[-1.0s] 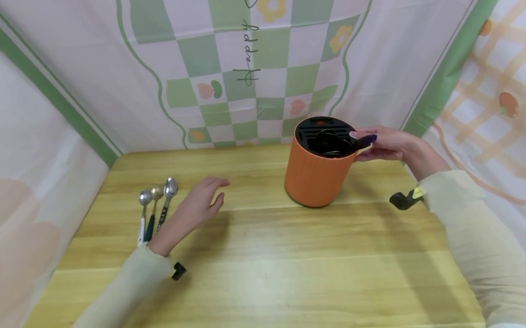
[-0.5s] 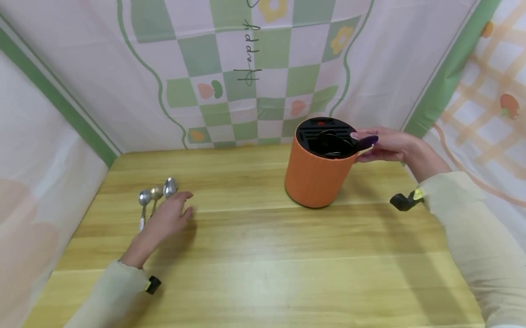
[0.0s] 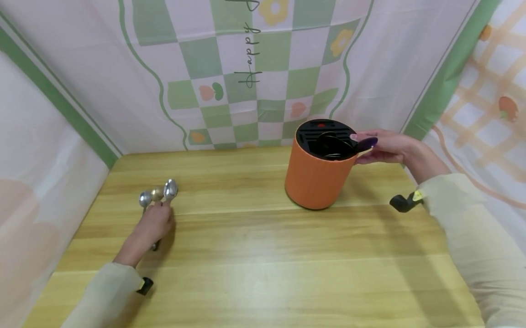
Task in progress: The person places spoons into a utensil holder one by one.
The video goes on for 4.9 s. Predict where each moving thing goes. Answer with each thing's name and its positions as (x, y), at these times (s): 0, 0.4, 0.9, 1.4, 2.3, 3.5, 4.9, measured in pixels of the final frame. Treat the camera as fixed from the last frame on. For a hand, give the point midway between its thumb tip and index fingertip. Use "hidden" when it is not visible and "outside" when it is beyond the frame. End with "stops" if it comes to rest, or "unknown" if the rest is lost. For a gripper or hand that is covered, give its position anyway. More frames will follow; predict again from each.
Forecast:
silver spoon with black patterned handle: (164, 212) (165, 213) (171, 213) (178, 209) (194, 203) (226, 181) (285, 117)
left hand: (181, 215) (178, 213) (182, 218) (191, 211) (209, 205) (239, 185) (295, 125)

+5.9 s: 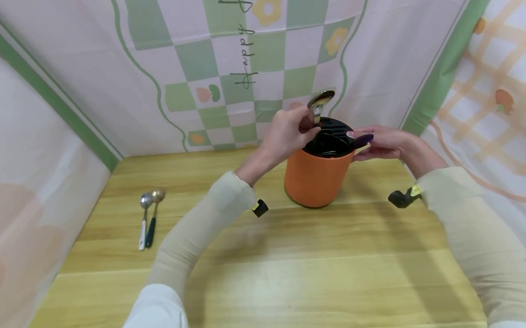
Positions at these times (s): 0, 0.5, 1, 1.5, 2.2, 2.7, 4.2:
silver spoon with black patterned handle: (313, 123) (311, 127) (308, 136) (314, 144) stops
left hand: (326, 129) (327, 136) (320, 144) (323, 146) (284, 156) (230, 177) (175, 222)

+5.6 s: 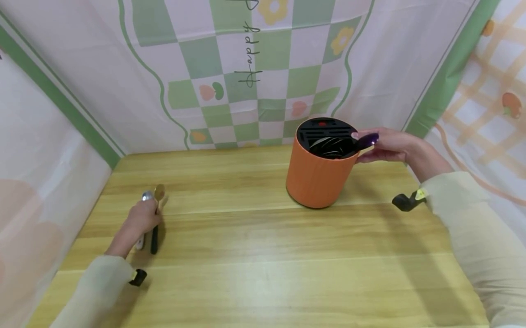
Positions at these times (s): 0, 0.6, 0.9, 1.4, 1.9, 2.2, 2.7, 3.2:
gold spoon with dark green handle: (156, 219) (171, 209) (180, 203) (196, 190) (220, 175) (233, 162) (261, 137) (279, 118)
left hand: (169, 219) (181, 209) (192, 201) (211, 189) (234, 174) (247, 162) (274, 138) (294, 120)

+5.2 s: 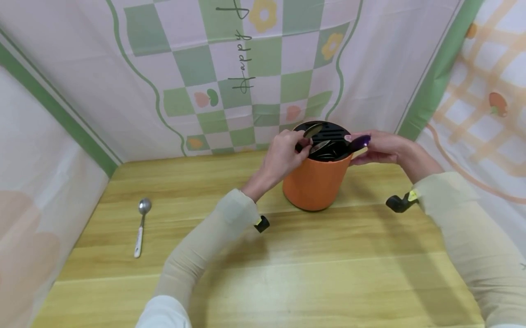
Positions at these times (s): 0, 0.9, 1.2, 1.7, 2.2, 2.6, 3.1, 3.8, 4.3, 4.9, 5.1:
silver spoon with white handle: (141, 228) (141, 228) (141, 228) (141, 228) (141, 228) (141, 228) (138, 227) (151, 221) (162, 212) (186, 201) (197, 194)
left hand: (321, 146) (314, 148) (282, 155) (224, 179) (183, 204) (160, 221) (151, 230) (162, 228) (176, 220) (203, 204) (214, 198)

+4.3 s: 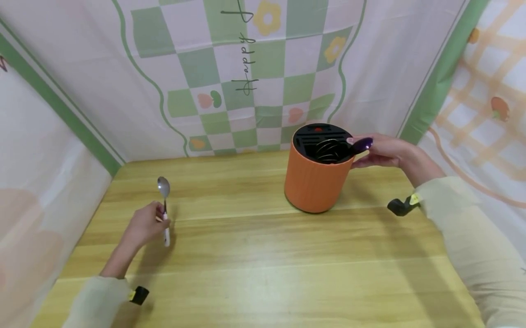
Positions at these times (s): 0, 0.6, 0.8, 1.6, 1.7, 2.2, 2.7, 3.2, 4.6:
silver spoon with white handle: (165, 211) (189, 200) (200, 194) (245, 174) (248, 171) (265, 158) (288, 143) (303, 128) (307, 146)
left hand: (179, 220) (205, 204) (216, 198) (257, 175) (261, 173) (279, 159) (299, 144) (315, 130) (322, 151)

